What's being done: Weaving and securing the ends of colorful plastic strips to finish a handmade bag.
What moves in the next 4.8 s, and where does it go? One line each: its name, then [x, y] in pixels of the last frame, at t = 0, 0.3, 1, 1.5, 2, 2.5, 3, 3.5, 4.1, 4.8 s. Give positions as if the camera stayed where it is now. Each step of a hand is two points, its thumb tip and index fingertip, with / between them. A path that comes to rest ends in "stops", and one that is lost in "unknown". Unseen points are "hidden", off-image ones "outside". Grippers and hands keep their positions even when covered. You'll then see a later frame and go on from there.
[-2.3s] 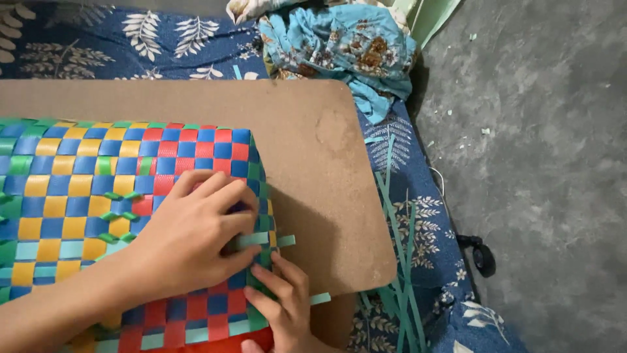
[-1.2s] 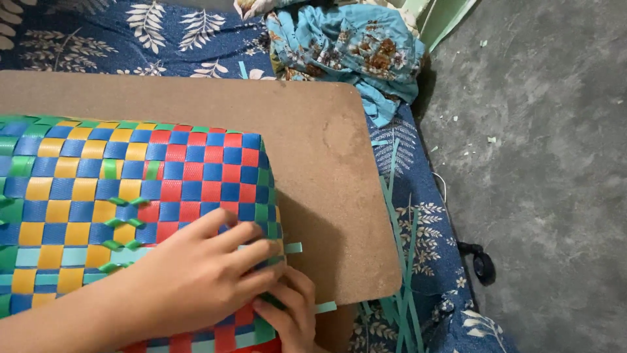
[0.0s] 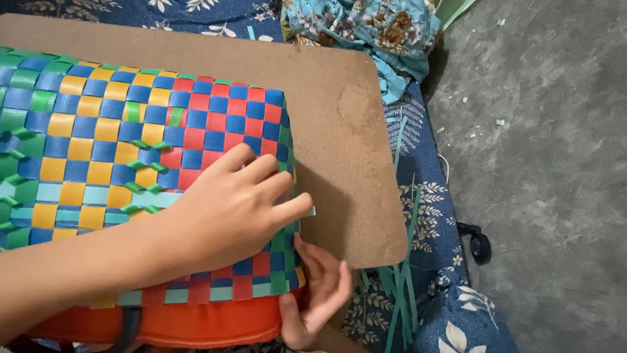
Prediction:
left hand: [281, 198]/[292, 202] [279, 204]/[283, 205] [276, 214]/[277, 205] [280, 213]/[267, 209] [275, 208]/[251, 212] [279, 217]/[259, 209] [258, 206]/[252, 207] [261, 204]/[266, 203] [256, 211]/[269, 210] [261, 207]/[260, 204]
right hand: [294, 289]/[343, 259] [294, 292]/[337, 260] [296, 295]/[296, 273] stops

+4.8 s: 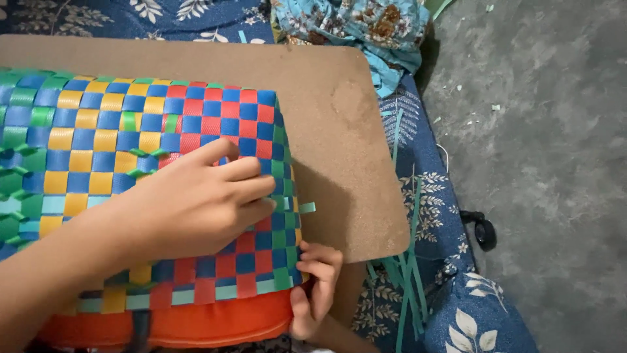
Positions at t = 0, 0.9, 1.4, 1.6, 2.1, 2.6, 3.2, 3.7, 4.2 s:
multicolored woven bag: [118, 206] [72, 258] [48, 286] [130, 245] [182, 243] stops
right hand: [304, 285]/[296, 268] [289, 250]/[284, 228] outside/[262, 331] outside/[288, 333] outside/[281, 320] outside outside outside outside

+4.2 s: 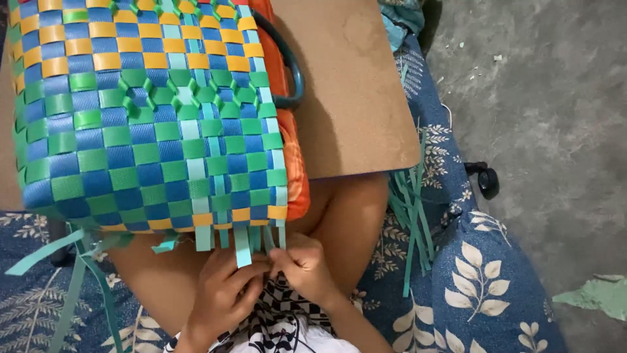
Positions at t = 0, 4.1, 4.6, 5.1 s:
teal plastic strip: [415, 211] [402, 183] [444, 145] [436, 140]
right hand: [271, 251]/[270, 275] [392, 178]/[396, 177] [441, 149]/[440, 156] [433, 150]/[436, 135]

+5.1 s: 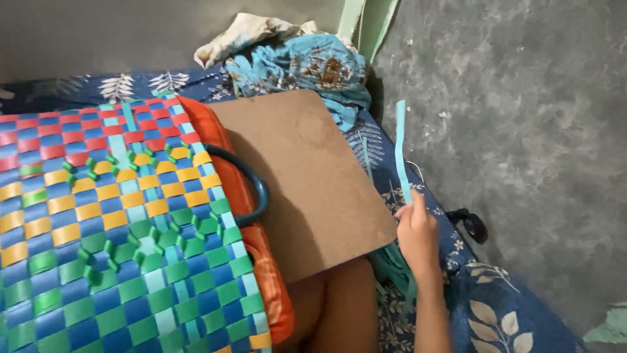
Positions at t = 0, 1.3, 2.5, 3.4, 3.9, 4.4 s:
multicolored woven bag: [122, 230] [188, 208] [143, 223] stops
teal plastic strip: [408, 198] [303, 233] [343, 336] outside outside outside
left hand: outside/[113, 313] [47, 259]/[64, 229] [237, 339]/[237, 318] outside outside outside/[174, 323]
right hand: [408, 207]/[407, 193] [321, 262]/[309, 235] [368, 309]/[356, 300] outside outside outside

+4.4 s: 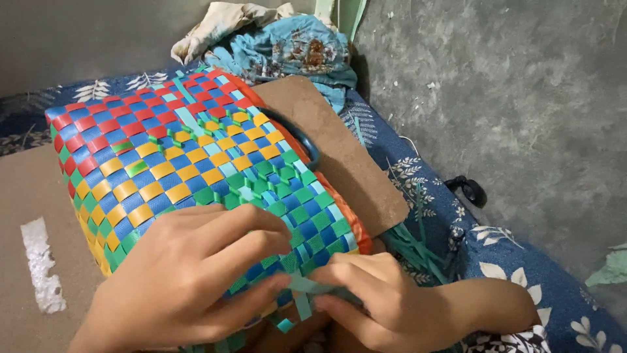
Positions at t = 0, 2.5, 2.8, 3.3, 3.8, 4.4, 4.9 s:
teal plastic strip: [328, 289] [305, 191] [310, 222] [334, 242] [302, 300] [399, 303] [353, 331]
left hand: [288, 277]/[284, 254] [163, 180]/[151, 172] [198, 188]/[178, 184] [231, 169]/[209, 184] [280, 241]/[262, 236] [318, 304]/[281, 297] [312, 308]/[275, 291]
right hand: [321, 298]/[308, 286] [343, 229]/[327, 193] [368, 242]/[363, 250] [416, 308]/[410, 317] [315, 340]/[307, 332] [315, 300]/[306, 290] unknown

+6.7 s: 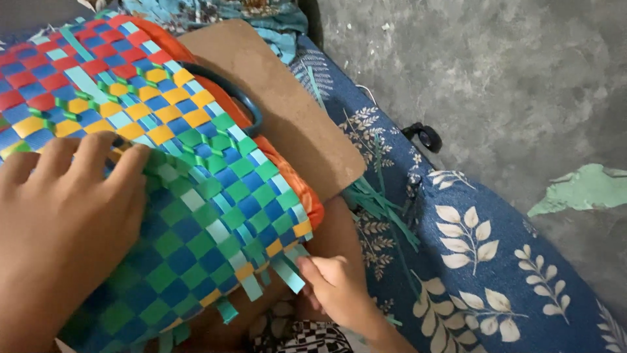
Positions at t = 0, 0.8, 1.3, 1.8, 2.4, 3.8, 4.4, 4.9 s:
teal plastic strip: [348, 327] [336, 322] [327, 321] [324, 314] [331, 306] [303, 253] [315, 270] [331, 285]
left hand: [140, 173]/[135, 152] [133, 174]/[132, 149] [162, 198]/[148, 163] [162, 197]/[145, 159] [154, 198]/[154, 177] [150, 187]/[143, 201] [156, 193]/[152, 198] [158, 195]/[155, 200]
right hand: [299, 256]/[310, 296] [287, 252]/[281, 271] [286, 254]/[281, 278] [290, 259]/[286, 275] [297, 252]/[283, 237] [294, 251]/[295, 248] [304, 237]/[299, 218] [299, 237]/[299, 240]

